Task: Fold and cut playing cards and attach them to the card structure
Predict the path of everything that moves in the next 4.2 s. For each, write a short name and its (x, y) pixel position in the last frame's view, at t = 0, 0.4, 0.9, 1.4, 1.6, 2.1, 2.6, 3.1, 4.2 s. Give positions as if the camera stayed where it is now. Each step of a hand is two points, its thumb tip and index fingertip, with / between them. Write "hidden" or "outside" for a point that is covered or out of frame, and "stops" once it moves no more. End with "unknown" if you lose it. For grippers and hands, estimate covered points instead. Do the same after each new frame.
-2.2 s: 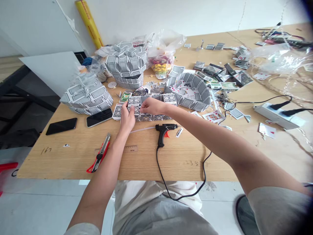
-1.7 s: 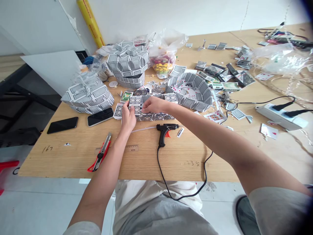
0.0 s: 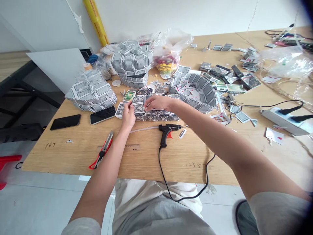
patterned playing-card panel: (138, 104) (139, 104) (139, 104) (138, 104) (139, 104) (139, 104) (139, 104) (139, 100) (125, 96)
left hand: (131, 105)/(132, 103) (132, 104)/(132, 102) (134, 104)/(132, 102) (134, 103)/(132, 102) (134, 104)/(132, 102) (134, 104)/(133, 102) (135, 104)/(133, 102) (137, 111)/(135, 98) (123, 100)/(126, 103)
right hand: (145, 111)/(145, 110) (144, 111)/(145, 111) (143, 113)/(150, 112) (147, 114)/(149, 113) (148, 113)/(150, 112) (148, 114)/(150, 112) (142, 112)/(146, 111) (139, 103)/(144, 105) (143, 113)/(136, 115)

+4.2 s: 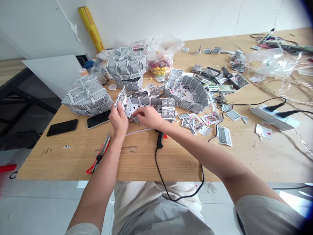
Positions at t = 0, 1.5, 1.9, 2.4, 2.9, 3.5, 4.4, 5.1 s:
patterned playing-card panel: (121, 100) (144, 103) (146, 103) (148, 106) (147, 104) (148, 109) (148, 112) (150, 113)
folded playing-card strip: hidden (150, 113) (151, 114) (154, 115) (158, 112) (160, 114) (161, 116) (162, 119)
left hand: (119, 103)/(122, 106) (141, 113)/(144, 100) (141, 113)/(146, 101) (143, 116)/(148, 102) (134, 107)/(135, 104) (144, 118)/(146, 109) (144, 121)/(147, 109) (147, 122)/(146, 108)
right hand: (138, 115)/(132, 118) (151, 114)/(152, 112) (150, 116)/(152, 113) (149, 116)/(155, 112) (156, 111)/(161, 105) (157, 114)/(161, 107) (159, 119)/(162, 119) (160, 126)/(163, 125)

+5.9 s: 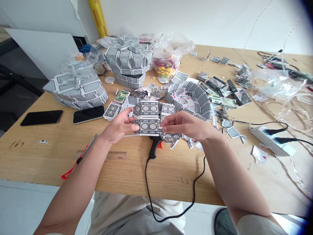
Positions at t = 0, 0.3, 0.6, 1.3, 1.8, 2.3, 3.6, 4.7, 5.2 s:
folded playing-card strip: (162, 127) (162, 127) (160, 124) (160, 127) (160, 125) (160, 125) (168, 121) (160, 124) (162, 125)
left hand: (142, 128)/(141, 111) (141, 129)/(141, 112) (141, 128)/(141, 111) (141, 128)/(141, 110) (142, 126)/(140, 109) (142, 125)/(141, 108) (139, 124)/(139, 105) (143, 127)/(142, 111) (141, 126)/(141, 108)
right hand: (159, 132)/(162, 133) (160, 123)/(162, 124) (156, 126)/(159, 125) (156, 137)/(160, 133) (159, 131)/(156, 124) (158, 131)/(159, 127) (166, 118)/(171, 111) (155, 132)/(158, 131) (161, 129)/(163, 128)

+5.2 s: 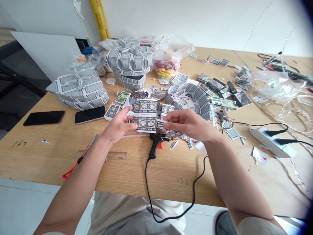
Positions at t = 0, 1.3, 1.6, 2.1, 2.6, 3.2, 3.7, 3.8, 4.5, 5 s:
patterned playing-card panel: (145, 116) (144, 115) (150, 118) (151, 118) (145, 118) (148, 118) (139, 119) (139, 119) (146, 119) (155, 121)
folded playing-card strip: (162, 125) (171, 134) (170, 136) (167, 139) hidden hidden (178, 136) (177, 137) (170, 134) (166, 133)
left hand: (141, 126)/(141, 109) (140, 124)/(142, 118) (142, 123)/(143, 118) (143, 124)/(146, 120) (134, 112)/(142, 114) (141, 117)/(146, 115) (140, 114)/(143, 115) (139, 115)/(142, 115) (148, 119)/(149, 114) (148, 128)/(148, 114)
right hand: (161, 129)/(163, 129) (169, 135)/(154, 130) (168, 134)/(154, 133) (168, 136)/(154, 134) (170, 136)/(152, 133) (170, 137)/(152, 135) (168, 140)/(187, 130) (167, 142)/(188, 131) (163, 133)/(179, 126) (156, 132)/(169, 126)

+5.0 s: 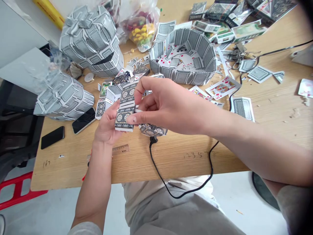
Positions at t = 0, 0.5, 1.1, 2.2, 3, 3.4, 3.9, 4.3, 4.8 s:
patterned playing-card panel: (127, 106) (123, 101) (119, 102) (100, 92) (100, 95) (98, 96) (100, 97) (102, 98) (91, 104)
folded playing-card strip: (138, 117) (137, 109) (135, 111) hidden hidden hidden hidden hidden hidden
left hand: (124, 117)/(125, 99) (117, 112)/(121, 97) (116, 110)/(116, 97) (93, 97)/(92, 97) (92, 99)/(95, 114) (91, 102)/(95, 114) (96, 105)/(99, 100) (102, 113)/(102, 99) (93, 106)/(93, 100)
right hand: (125, 120)/(139, 107) (138, 119)/(139, 99) (133, 120)/(138, 101) (108, 102)/(112, 87) (106, 103)/(109, 95) (103, 104)/(106, 96) (99, 109)/(108, 105) (112, 113)/(106, 102) (100, 111)/(92, 98)

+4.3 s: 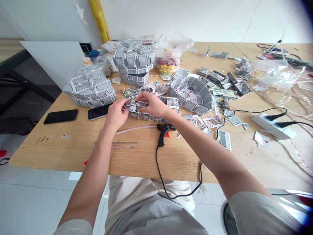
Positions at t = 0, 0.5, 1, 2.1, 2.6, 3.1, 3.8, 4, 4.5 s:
patterned playing-card panel: (134, 99) (127, 100) (125, 95) (133, 97) (134, 99) (133, 99) (134, 98) stops
left hand: (126, 109)/(131, 99) (127, 102)/(128, 98) (125, 97)/(127, 92) (127, 108)/(130, 94) (126, 110)/(131, 95) (123, 109)/(132, 100) (124, 107)/(131, 99) (126, 108)/(133, 101) (128, 108)/(134, 101)
right hand: (138, 112)/(138, 102) (133, 107)/(131, 95) (130, 103)/(127, 92) (136, 109)/(132, 97) (136, 113)/(132, 100) (135, 114)/(136, 105) (140, 109)/(136, 105) (143, 111)/(139, 107) (144, 109)/(139, 106)

